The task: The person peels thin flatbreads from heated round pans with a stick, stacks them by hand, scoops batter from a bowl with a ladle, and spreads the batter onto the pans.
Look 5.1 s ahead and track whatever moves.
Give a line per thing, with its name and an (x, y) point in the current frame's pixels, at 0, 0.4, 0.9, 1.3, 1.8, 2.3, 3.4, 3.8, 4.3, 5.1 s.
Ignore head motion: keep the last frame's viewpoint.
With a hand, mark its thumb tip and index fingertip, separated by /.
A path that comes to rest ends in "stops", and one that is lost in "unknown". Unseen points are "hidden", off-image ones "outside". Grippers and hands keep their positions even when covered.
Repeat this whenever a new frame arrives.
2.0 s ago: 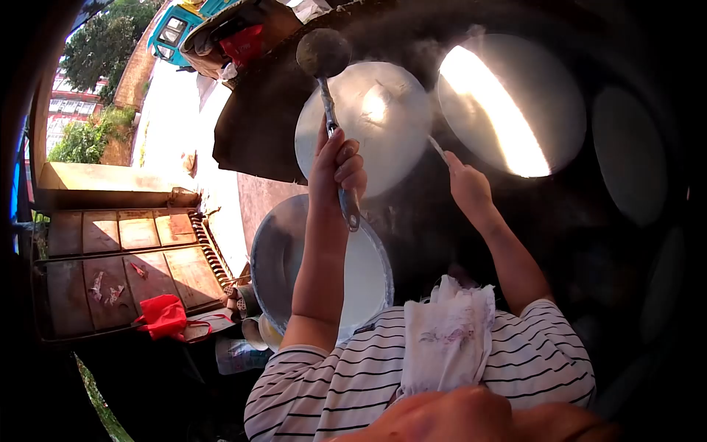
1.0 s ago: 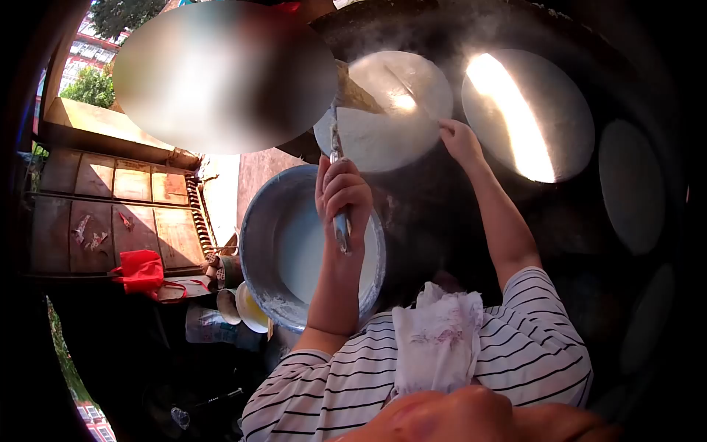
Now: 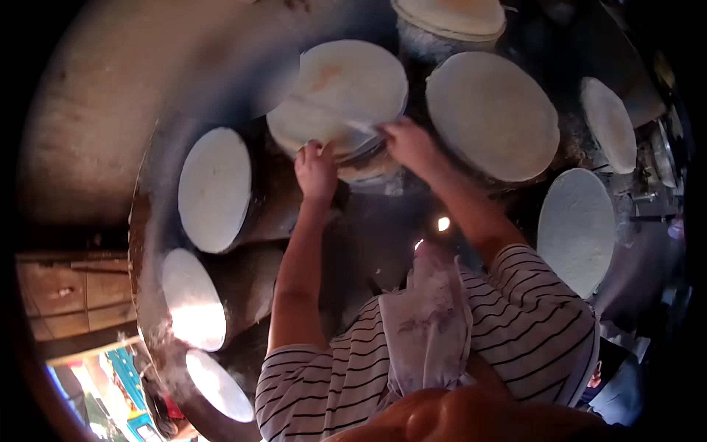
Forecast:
long flat spreading stick: (348, 122) (365, 90) outside (553, 50) (563, 111) (606, 192) (600, 145) (588, 120) (590, 141) (446, 150)
thin flatbread with an orange patch: (340, 97) (338, 81) (336, 20) (459, 21) (508, 115) (525, 108) (454, 8) stops
thin pale flatbread: (493, 115) (493, 115) (493, 115) (493, 115) (500, 130) (507, 146) hidden hidden hidden hidden
left hand: (330, 163)/(333, 145) (322, 133)/(323, 125) outside (428, 22)/(440, 15) (473, 157)/(487, 148) (493, 122)/(497, 120) outside outside outside/(397, 5) (467, 251)/(453, 235)
right hand: (391, 139)/(381, 127) (390, 104)/(390, 98) (397, 23)/(398, 16) (533, 58)/(531, 57) (551, 170)/(550, 158) (582, 231)/(581, 219) (577, 175)/(574, 167) (569, 155)/(565, 146) (565, 175)/(565, 168) (492, 211)/(500, 216)

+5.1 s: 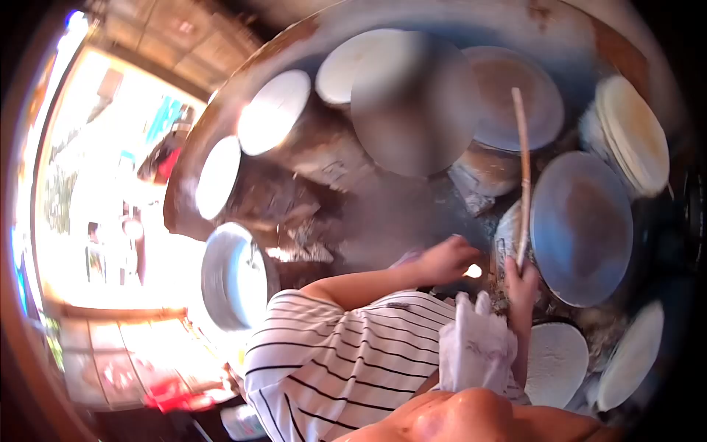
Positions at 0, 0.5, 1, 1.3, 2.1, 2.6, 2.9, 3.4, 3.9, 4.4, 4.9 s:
metal ladle: (253, 261) (229, 254) (227, 268) (208, 265) (149, 264) (154, 277) (164, 235) (284, 86) (541, 79) (495, 34) (480, 26)
long flat spreading stick: (525, 182) (265, 212) (233, 241) (232, 244) (178, 251) (193, 256) (214, 223) (433, 161) (527, 152) (532, 120) (521, 85)
left hand: (464, 264)/(470, 244) (246, 241)/(240, 242) (257, 269)/(252, 273) (242, 267)/(237, 266) (160, 267)/(161, 272) (171, 279)/(168, 279) (189, 232)/(186, 242) (374, 86)/(362, 99) (496, 110)/(513, 99) (484, 72)/(497, 62) (463, 59)/(475, 48)
right hand: (509, 258)/(509, 271) (298, 236)/(305, 236) (242, 239)/(246, 238) (237, 237)/(239, 236) (186, 252)/(183, 249) (204, 258)/(202, 256) (232, 242)/(233, 233) (422, 221)/(438, 209) (497, 168)/(513, 167) (497, 149)/(509, 138) (507, 125)/(513, 115)

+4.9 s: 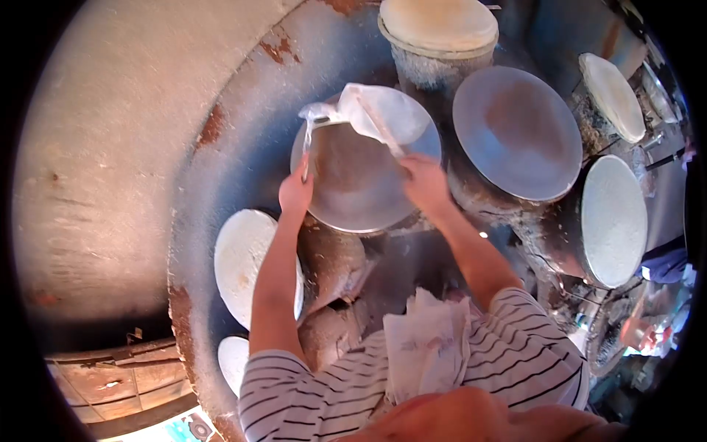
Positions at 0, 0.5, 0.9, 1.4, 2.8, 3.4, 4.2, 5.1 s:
metal ladle: (308, 138) (299, 178) (313, 213) (342, 224) (370, 242) (288, 319) (309, 322) (374, 173)
long flat spreading stick: (383, 130) (409, 118) (361, 142) (361, 144) (405, 150) (333, 249) (416, 195) (422, 146)
left hand: (309, 173)/(304, 151) (312, 213)/(300, 193) (344, 247)/(320, 231) (375, 255)/(349, 238) (405, 273)/(378, 258) (286, 328)/(280, 313) (337, 346)/(310, 315) (380, 188)/(376, 169)
right hand: (420, 175)/(413, 162) (437, 164)/(427, 151) (414, 139)/(398, 135) (409, 134)/(396, 133) (447, 127)/(431, 125) (347, 262)/(345, 253) (439, 226)/(434, 213) (459, 182)/(455, 165)

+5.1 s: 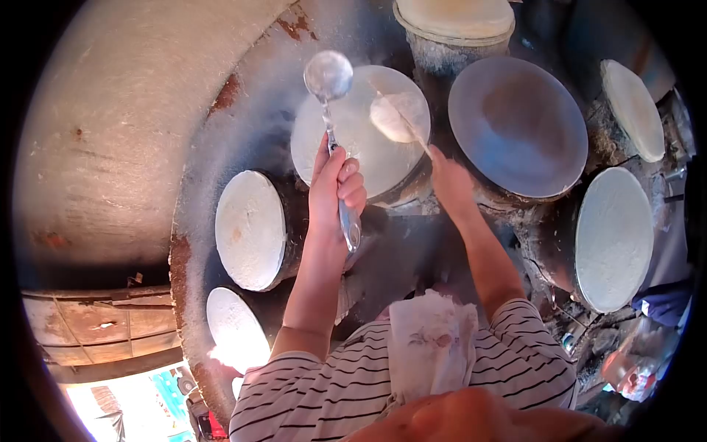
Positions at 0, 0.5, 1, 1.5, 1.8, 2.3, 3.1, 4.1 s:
metal ladle: (331, 138) (344, 164) (323, 203) (579, 222) (598, 173) (563, 111) (500, 73) (481, 123)
long flat spreading stick: (409, 125) (426, 177) (368, 177) (593, 193) (591, 186) (584, 148) (561, 111) (545, 112)
left hand: (334, 152)/(335, 136) (349, 158)/(346, 173) (315, 211)/(322, 236) (563, 216)/(557, 251) (592, 169)/(587, 186) (564, 118)/(563, 111) (487, 101)/(490, 79) (482, 175)/(475, 146)
right hand: (442, 164)/(441, 147) (444, 205)/(442, 194) (424, 183)/(416, 171) (578, 249)/(583, 228) (576, 232)/(581, 218) (568, 196)/(574, 178) (569, 172)/(568, 156) (565, 148)/(560, 140)

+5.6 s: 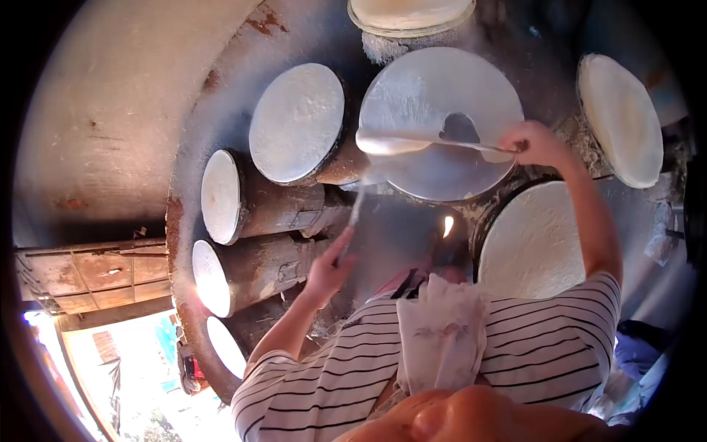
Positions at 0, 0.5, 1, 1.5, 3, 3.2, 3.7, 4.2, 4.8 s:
metal ladle: (356, 210) (367, 198) (234, 198) (232, 197) (394, 126) (370, 124) (385, 157) (370, 188) (212, 331)
long flat spreading stick: (447, 143) (465, 161) (355, 183) (376, 190) (518, 156) (475, 164) (468, 212) (445, 191) (468, 147)
left hand: (348, 249)/(344, 222) (369, 237)/(363, 205) (247, 229)/(237, 191) (240, 225)/(234, 192) (396, 146)/(407, 112) (370, 132)/(380, 113) (393, 150)/(382, 165) (366, 197)/(364, 227) (221, 349)/(233, 363)
right hand: (515, 152)/(503, 144) (514, 196)/(506, 184) (356, 199)/(366, 187) (380, 219)/(387, 210) (508, 215)/(513, 196) (490, 214)/(492, 197) (466, 241)/(468, 228) (490, 229)/(490, 213) (498, 203)/(493, 181)

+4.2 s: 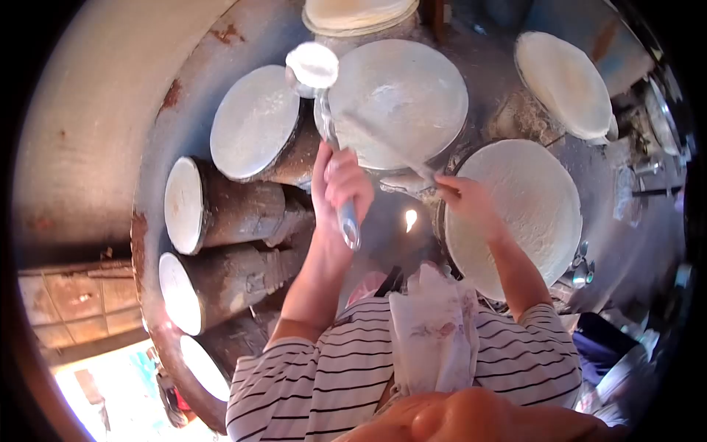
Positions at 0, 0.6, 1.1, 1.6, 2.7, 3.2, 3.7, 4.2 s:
metal ladle: (328, 133) (179, 321) (263, 396) hidden hidden hidden hidden hidden
long flat spreading stick: (400, 155) (417, 117) (208, 232) (181, 154) (212, 143) (190, 142) (150, 137) (168, 127)
thin flatbread with a brown spot: (183, 206) (183, 206) (183, 206) (183, 206) (185, 206) (176, 204) (152, 175) (211, 176)
left hand: (324, 143)/(325, 168) (190, 342)/(205, 356) (262, 404)/(257, 399) (216, 375)/(222, 373) (184, 243)/(182, 238) (162, 234)/(159, 229) (117, 198)/(115, 193) (200, 229)/(196, 219)
right hand: (448, 183)/(446, 169) (453, 164)/(445, 146) (234, 236)/(233, 226) (190, 144)/(192, 139) (234, 146)/(233, 137) (207, 149)/(208, 142) (158, 154)/(158, 149) (213, 156)/(212, 155)

